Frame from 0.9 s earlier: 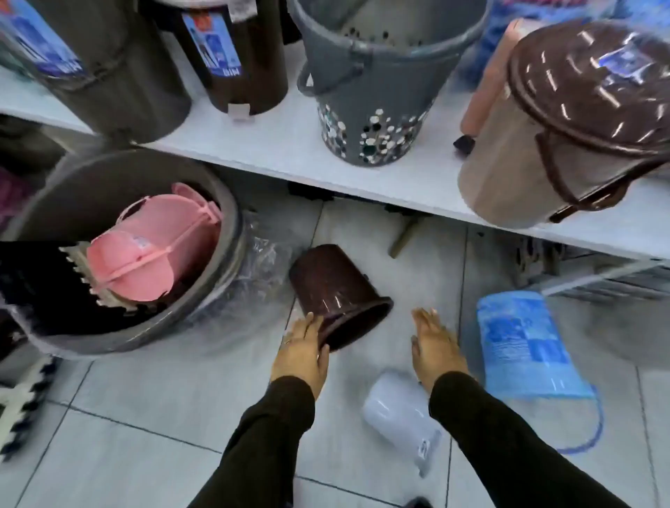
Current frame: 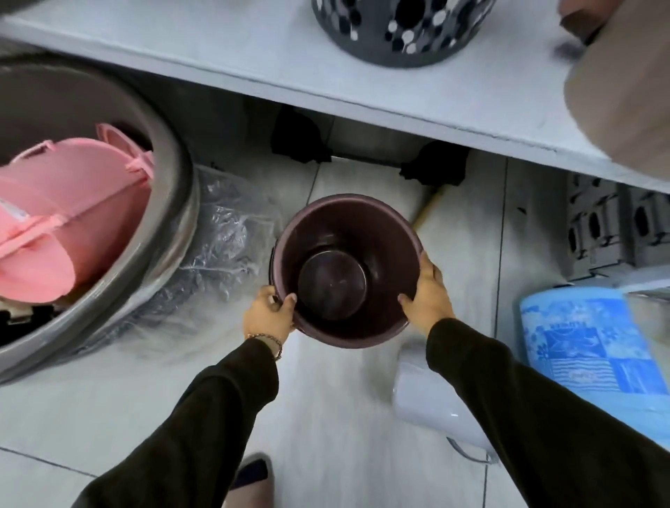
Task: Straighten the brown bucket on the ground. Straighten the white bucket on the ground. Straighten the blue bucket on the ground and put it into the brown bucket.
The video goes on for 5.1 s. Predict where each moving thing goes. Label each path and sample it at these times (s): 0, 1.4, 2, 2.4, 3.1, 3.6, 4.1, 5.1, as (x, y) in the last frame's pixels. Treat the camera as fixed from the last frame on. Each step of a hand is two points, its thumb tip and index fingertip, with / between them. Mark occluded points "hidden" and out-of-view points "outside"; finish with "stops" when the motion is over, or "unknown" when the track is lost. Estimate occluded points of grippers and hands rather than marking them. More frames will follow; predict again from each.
dark brown bucket: (345, 272) (331, 268) stops
small white bucket: (440, 398) (481, 425) (433, 491) (437, 499) stops
blue patterned bucket: (597, 356) (597, 356) (597, 356) (597, 356) (619, 389) (597, 372) (645, 383) (328, 285)
left hand: (293, 298)/(284, 297) (482, 431)/(486, 434) outside (559, 483)/(574, 451) (608, 385)/(598, 375) (567, 380)/(560, 365) (574, 423)/(566, 396) (259, 321)/(252, 298)
right hand: (400, 296)/(415, 252) (504, 494)/(490, 483) outside outside outside (660, 443)/(650, 446) outside (389, 329)/(427, 299)

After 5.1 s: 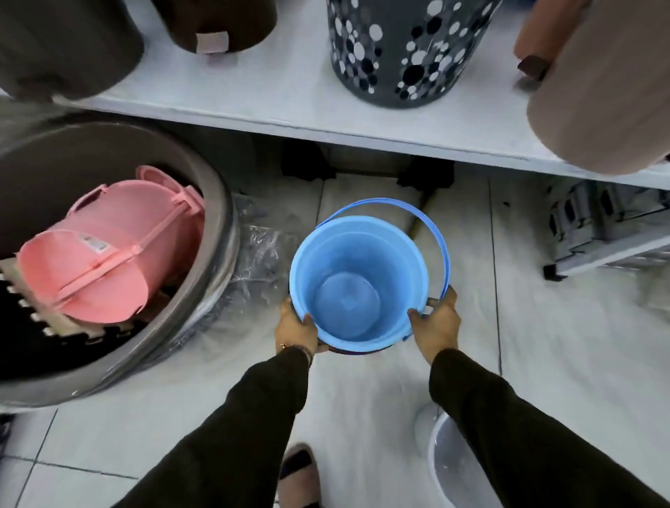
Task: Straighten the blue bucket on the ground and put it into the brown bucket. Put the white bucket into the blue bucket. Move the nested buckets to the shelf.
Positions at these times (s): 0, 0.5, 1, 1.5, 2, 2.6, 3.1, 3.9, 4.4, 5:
dark brown bucket: (352, 271) (352, 271) (352, 271) (352, 271) (352, 271) (352, 271) (350, 365) (417, 468) hidden hidden
small white bucket: (459, 461) (459, 461) (459, 461) (503, 386) (403, 273) (350, 298) (351, 297) (423, 305) hidden hidden
blue patterned bucket: (358, 283) (360, 306) (360, 306) (360, 306) (360, 306) (360, 306) (356, 294) (443, 293) hidden hidden
left hand: (307, 317)/(296, 300) (341, 331)/(322, 298) (442, 484)/(404, 451) (483, 446)/(464, 422) (364, 342)/(339, 319) (311, 320)/(268, 299) (303, 298)/(294, 291) (214, 307)/(197, 294) unknown
right hand: (413, 312)/(440, 285) (432, 346)/(473, 320) outside/(557, 492) (595, 455)/(597, 425) (491, 327)/(508, 296) (399, 310)/(430, 300) (397, 307)/(412, 310) outside unknown

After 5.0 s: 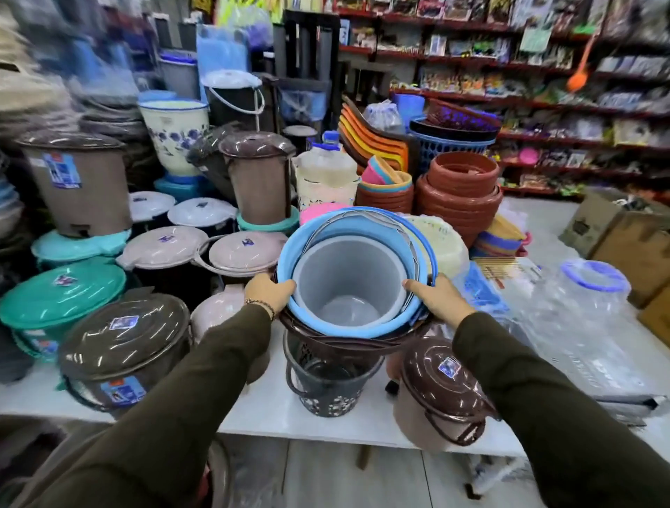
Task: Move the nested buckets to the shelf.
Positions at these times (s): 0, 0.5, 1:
dark brown bucket: (348, 344) (334, 372) (331, 379)
small white bucket: (350, 281) (336, 325) (333, 331)
blue patterned bucket: (353, 272) (338, 317) (336, 324)
left hand: (292, 282)/(281, 284) (295, 326)/(285, 329) (299, 324)/(283, 332)
right hand: (403, 280)/(415, 282) (373, 329)/(386, 340) (371, 336)/(383, 353)

